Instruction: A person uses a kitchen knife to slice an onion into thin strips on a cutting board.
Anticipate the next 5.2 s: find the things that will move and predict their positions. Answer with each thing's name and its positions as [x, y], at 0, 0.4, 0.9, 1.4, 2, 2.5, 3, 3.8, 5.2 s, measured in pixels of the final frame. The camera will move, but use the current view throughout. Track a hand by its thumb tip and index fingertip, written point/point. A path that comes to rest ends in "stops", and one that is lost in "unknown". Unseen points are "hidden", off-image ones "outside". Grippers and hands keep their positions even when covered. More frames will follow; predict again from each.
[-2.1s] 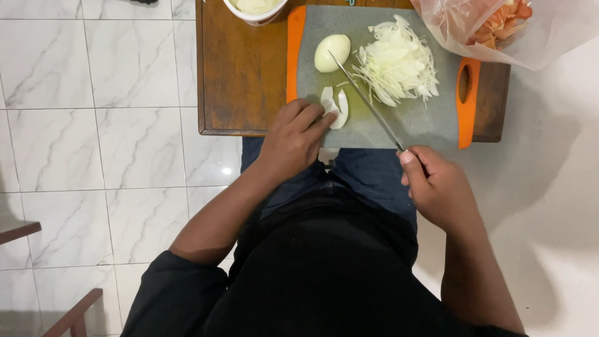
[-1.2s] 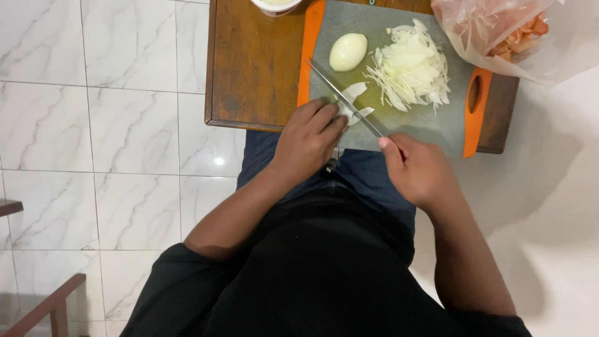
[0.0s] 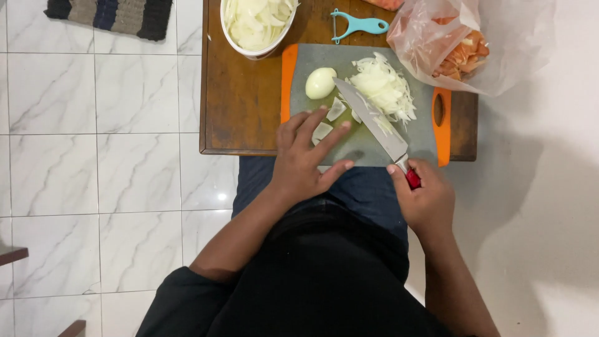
kitchen knife with red handle: [382, 133] [396, 145] [420, 149] [419, 144] [470, 161] [406, 121] [408, 122] [348, 153] [347, 156]
left hand: [354, 163]/[348, 125] [396, 208]/[421, 142] [384, 159]/[406, 86] [398, 186]/[434, 127] [381, 148]/[404, 93] [361, 125]/[359, 123] [301, 143]/[302, 136] [325, 139]/[325, 133] [326, 132]/[324, 127]
right hand: [392, 166]/[408, 166] [402, 180]/[422, 172] [430, 177]/[455, 204] [428, 167]/[452, 191] [490, 196]/[493, 198] [423, 154]/[411, 171] [416, 165]/[396, 171] [372, 181]/[378, 182] [373, 182]/[387, 200]

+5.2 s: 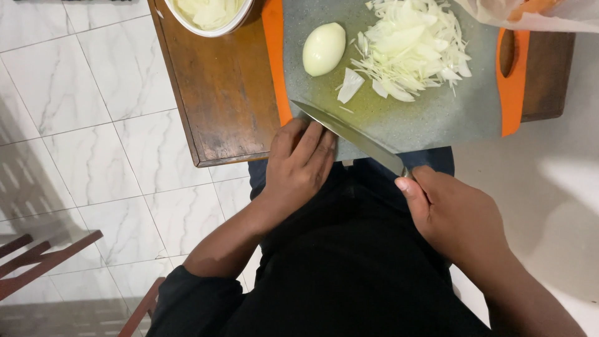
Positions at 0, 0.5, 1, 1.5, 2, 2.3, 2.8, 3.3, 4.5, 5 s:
kitchen knife with red handle: [368, 147] [355, 139] [371, 151] [343, 131] [368, 142] [361, 145] [362, 142] [384, 148] [362, 147] [353, 147]
left hand: [332, 137]/[329, 129] [335, 137]/[330, 127] [335, 140]/[328, 138] [333, 138]/[331, 129] [333, 143]/[328, 136] [332, 146]/[328, 144] [330, 143]/[326, 140] [333, 142]/[328, 133] [330, 146]/[330, 138] [329, 144]/[330, 140]
right hand: [405, 182]/[424, 199] [389, 174]/[412, 188] [406, 185]/[430, 204] [371, 165]/[390, 171] [405, 175]/[424, 189] [397, 179]/[420, 194] [395, 178]/[417, 193] [424, 179]/[442, 202] [395, 180]/[419, 193] [384, 182]/[404, 192]

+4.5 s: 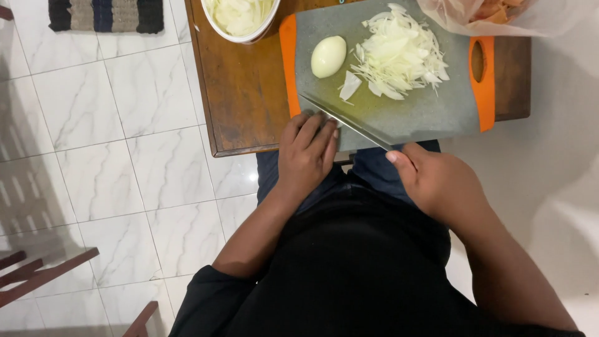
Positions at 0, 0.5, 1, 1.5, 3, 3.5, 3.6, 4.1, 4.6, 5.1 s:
kitchen knife with red handle: [363, 133] [355, 133] [373, 140] [361, 136] [340, 118] [367, 132] [363, 134] [346, 120] [358, 133] [356, 129]
right hand: [392, 158]/[414, 173] [383, 160]/[401, 172] [405, 162]/[427, 184] [392, 162]/[407, 173] [369, 140]/[384, 154] [395, 160]/[418, 173] [392, 162]/[413, 176] [374, 144]/[393, 160] [387, 162]/[404, 175] [383, 152]/[402, 166]

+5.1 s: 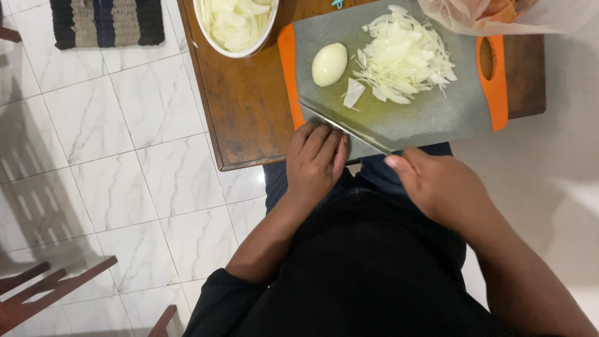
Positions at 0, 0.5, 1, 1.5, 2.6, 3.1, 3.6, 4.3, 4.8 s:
kitchen knife with red handle: [362, 138] [363, 141] [372, 141] [365, 138] [337, 124] [364, 140] [364, 137] [336, 126] [369, 139]
left hand: [343, 135]/[342, 129] [346, 136]/[340, 131] [345, 134]/[340, 131] [345, 133]/[340, 128] [344, 133]/[341, 135] [345, 134]/[338, 134] [342, 136]/[335, 137] [342, 136]/[338, 138] [340, 145]/[334, 142]
right hand: [391, 161]/[412, 173] [398, 168]/[421, 186] [405, 163]/[432, 185] [398, 164]/[422, 182] [364, 150]/[385, 161] [398, 166]/[424, 184] [398, 163]/[414, 176] [361, 150]/[384, 160] [400, 167]/[417, 181]

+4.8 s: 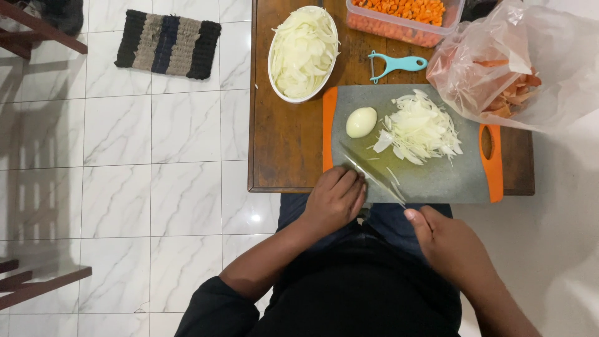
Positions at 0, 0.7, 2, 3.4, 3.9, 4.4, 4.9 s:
kitchen knife with red handle: [386, 187] [395, 190] [393, 188] [373, 176] [369, 174] [412, 174] [415, 195]
left hand: [366, 184]/[360, 181] [365, 212]/[364, 176] [396, 224]/[364, 179] [390, 225]/[366, 182] [391, 228]/[365, 181] [391, 218]/[369, 175] [372, 199]/[356, 174]
right hand: [410, 216]/[424, 232] [423, 217]/[433, 234] [420, 213]/[438, 234] [397, 198]/[410, 219] [393, 198]/[408, 215] [438, 196]/[460, 227] [447, 212]/[465, 237]

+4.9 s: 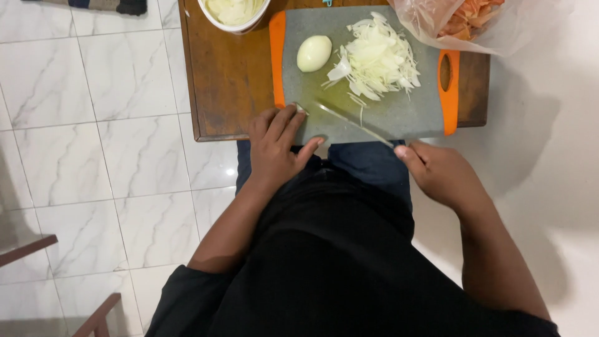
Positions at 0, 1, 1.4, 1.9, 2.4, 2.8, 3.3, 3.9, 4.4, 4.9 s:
kitchen knife with red handle: [369, 132] [378, 113] [403, 114] [403, 101] [386, 105] [396, 93] [396, 91] [395, 91] [395, 95] [408, 99]
stacked onion layer pieces: [301, 109] [307, 107] [310, 90] [307, 86] [302, 88] [302, 85] [302, 87] [301, 89] hidden hidden
left hand: [323, 138]/[305, 112] [330, 152]/[311, 113] [335, 144]/[316, 95] [334, 139]/[303, 83] [312, 122]/[303, 100] [322, 104]/[318, 100] [393, 158]/[399, 73] [385, 170]/[420, 83] [383, 134]/[410, 48] [387, 100]/outside
right hand: [398, 147]/[415, 170] [414, 125]/[417, 155] [434, 117]/[440, 150] [434, 109]/[452, 132] [419, 113]/[433, 137] [424, 110]/[449, 130] [415, 123]/[428, 114] [408, 121]/[425, 117] [411, 124]/[425, 115] [428, 131]/[439, 126]

